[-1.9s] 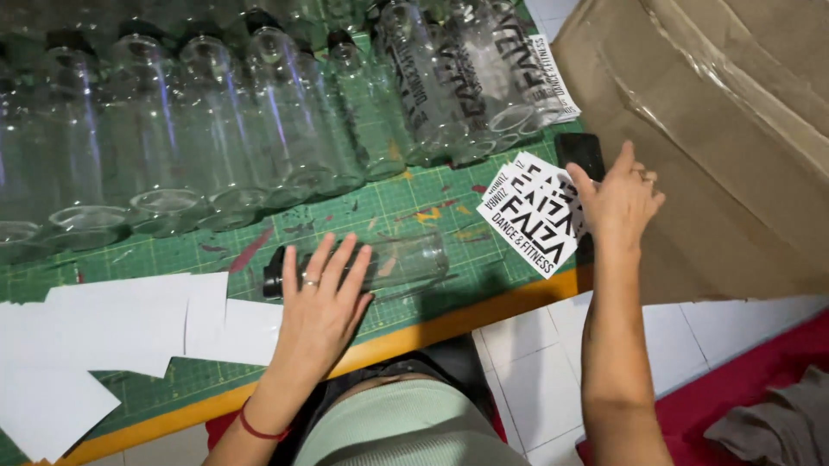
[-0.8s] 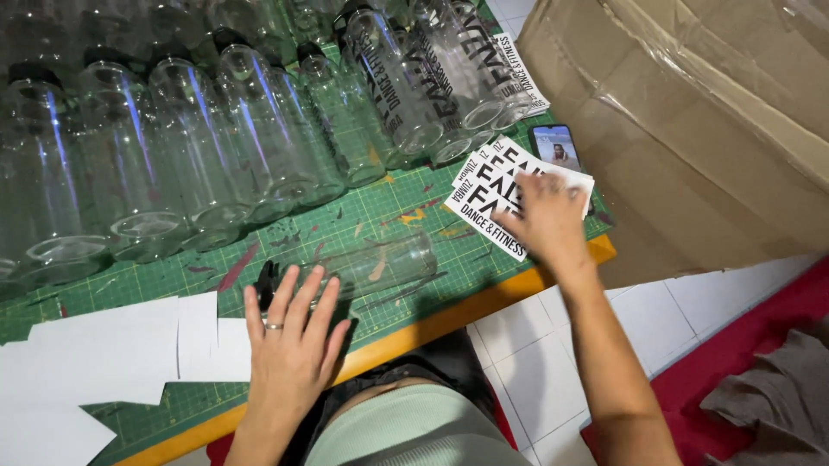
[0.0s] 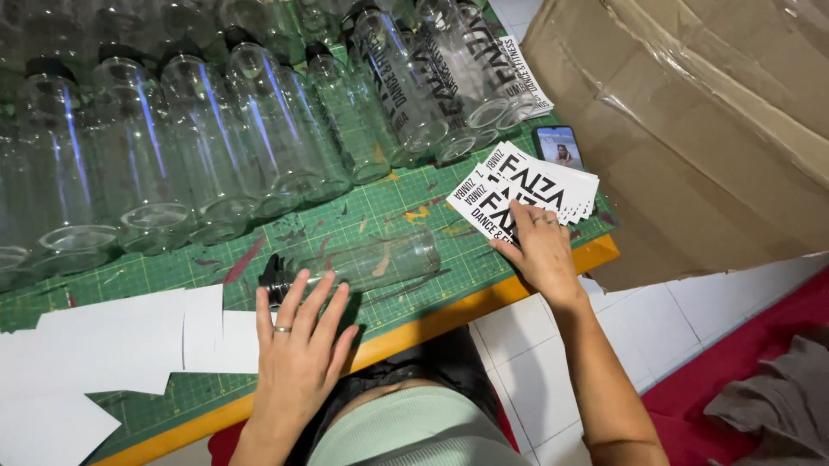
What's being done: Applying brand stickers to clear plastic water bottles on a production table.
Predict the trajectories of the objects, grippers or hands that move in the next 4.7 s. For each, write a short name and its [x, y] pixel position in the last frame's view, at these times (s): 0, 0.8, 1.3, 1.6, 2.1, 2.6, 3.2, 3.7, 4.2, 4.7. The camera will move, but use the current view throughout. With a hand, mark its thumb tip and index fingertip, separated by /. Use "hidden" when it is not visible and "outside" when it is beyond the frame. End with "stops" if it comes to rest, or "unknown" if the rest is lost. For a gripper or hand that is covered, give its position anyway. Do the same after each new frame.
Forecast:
clear plastic bottle with black cap: [359, 268] [341, 272] stops
FAIZA logo sticker: [499, 215] [506, 212] [403, 241] [405, 246] [419, 256] [416, 262] [417, 262] [418, 260] [421, 262] [447, 250]
left hand: [356, 329]/[347, 287] [359, 337]/[356, 300] [368, 269]/[370, 248] [376, 281]/[392, 258] [397, 300]/[400, 262] [402, 306]/[404, 264] [404, 307]/[404, 264] [407, 304]/[406, 261] [411, 307]/[411, 262] [429, 271]/[431, 268]
right hand: [491, 244]/[512, 205] [533, 234]/[517, 210] [387, 305]/[377, 286] [389, 280]/[390, 264] [399, 276]/[404, 268] [408, 273]/[408, 270] [405, 273]/[409, 270] [403, 273]/[409, 268] [411, 270]/[415, 267] [449, 274]/[450, 280]

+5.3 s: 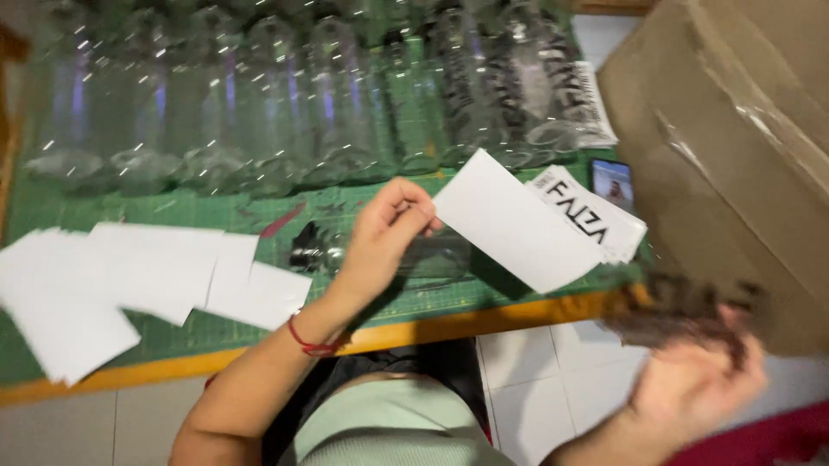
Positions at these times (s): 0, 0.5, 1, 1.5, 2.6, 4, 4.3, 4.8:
clear plastic bottle with black cap: [408, 256] [408, 256] [408, 256] [408, 256] [392, 234] [397, 259] [389, 251] [398, 262]
FAIZA logo sticker: [684, 311] [635, 296] [438, 293] [407, 308] [617, 342] [413, 397] stops
white sticker backing sheet: [521, 223] [128, 264] [151, 262] stops
left hand: [428, 209]/[430, 213] [27, 293]/[26, 292] [362, 351]/[364, 283] [393, 352]/[409, 304] [392, 265]/[322, 188] [377, 282]/[374, 246] [369, 279]/[366, 263] [353, 285]/[360, 260]
right hand: [747, 346]/[746, 334] [677, 304]/[665, 295] [467, 351]/[446, 308] [438, 316]/[482, 266] [651, 387]/[657, 379] [441, 416]/[446, 419] [446, 415]/[451, 420] [448, 420]/[451, 422]

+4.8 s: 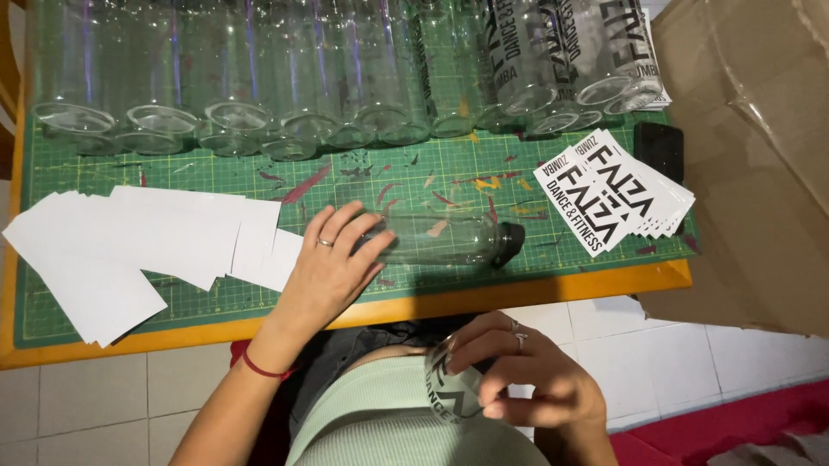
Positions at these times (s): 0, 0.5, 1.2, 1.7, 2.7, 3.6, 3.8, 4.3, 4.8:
clear plastic bottle with black cap: [435, 239] [430, 237] [394, 227] [394, 227] [394, 227] [395, 228] [399, 227] [404, 224] [402, 219]
FAIZA logo sticker: [455, 381] [447, 379] [433, 382] [436, 379] [430, 282] [424, 250] [422, 243] [423, 236] [421, 231]
left hand: [380, 258]/[389, 233] [407, 289]/[400, 243] [431, 311]/[445, 337] [427, 331]/[427, 329] [358, 280]/[362, 282] [357, 245]/[352, 249] [357, 238]/[352, 244] [354, 234]/[349, 236] [354, 229]/[349, 230]
right hand: [489, 407]/[489, 407] [483, 404]/[483, 403] [459, 403]/[464, 402] [468, 402]/[476, 398] [496, 285]/[496, 276] [487, 237]/[491, 244] [482, 228]/[487, 237] [479, 221]/[488, 232] [477, 215]/[488, 226]

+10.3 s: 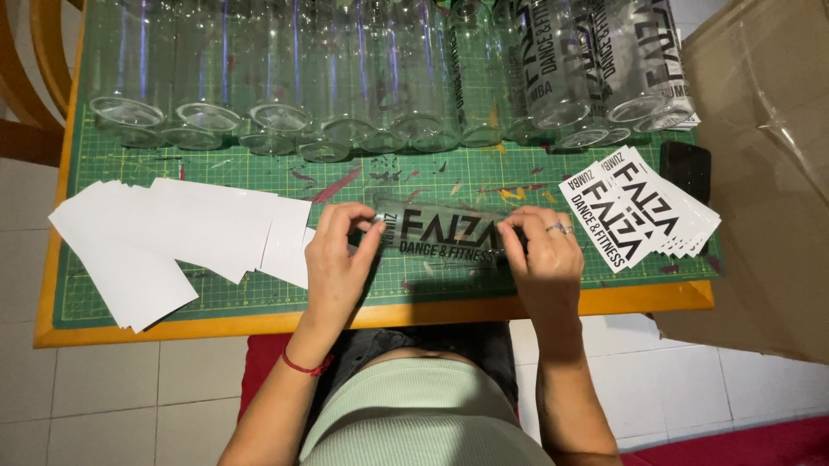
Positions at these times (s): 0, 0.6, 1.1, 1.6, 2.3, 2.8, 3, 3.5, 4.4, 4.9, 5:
left hand: [380, 224]/[371, 219] [378, 226]/[376, 207] [378, 226]/[376, 208] [366, 248]/[380, 216] [393, 261]/[387, 220] stops
right hand: [499, 219]/[510, 229] [499, 220]/[509, 227] [506, 223]/[513, 211] [526, 227]/[523, 201] [400, 286]/[409, 244] [445, 274]/[466, 231] [488, 272]/[519, 232] [375, 283]/[384, 237] [443, 272]/[465, 222] [381, 277]/[400, 224] [410, 272]/[430, 220]

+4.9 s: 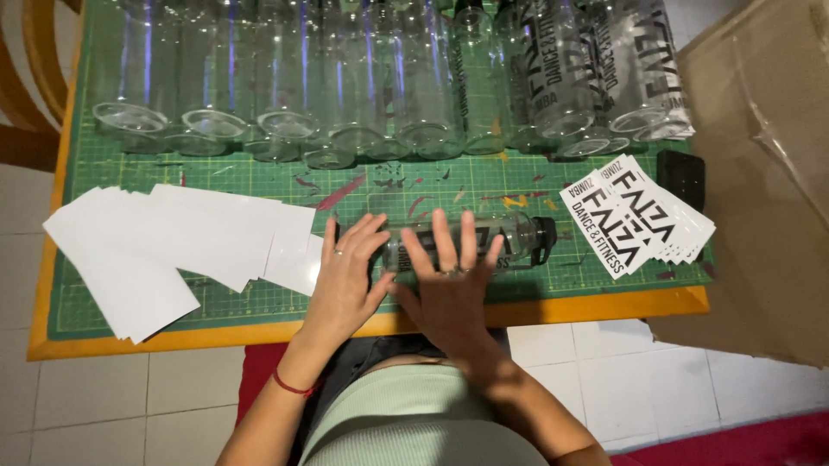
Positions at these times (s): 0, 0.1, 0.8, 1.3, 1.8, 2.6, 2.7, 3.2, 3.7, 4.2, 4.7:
left hand: [396, 273]/[390, 234] [395, 272]/[392, 234] [398, 274]/[388, 223] [394, 271]/[400, 227] [394, 270]/[399, 217] stops
right hand: [385, 284]/[405, 230] [413, 278]/[434, 226] [384, 285]/[410, 226] [454, 273]/[482, 219] [432, 278]/[458, 220] [466, 282]/[484, 237] [435, 286]/[450, 239] [425, 295]/[437, 247] [431, 291]/[445, 245] [417, 296]/[432, 252] [442, 295]/[460, 246]

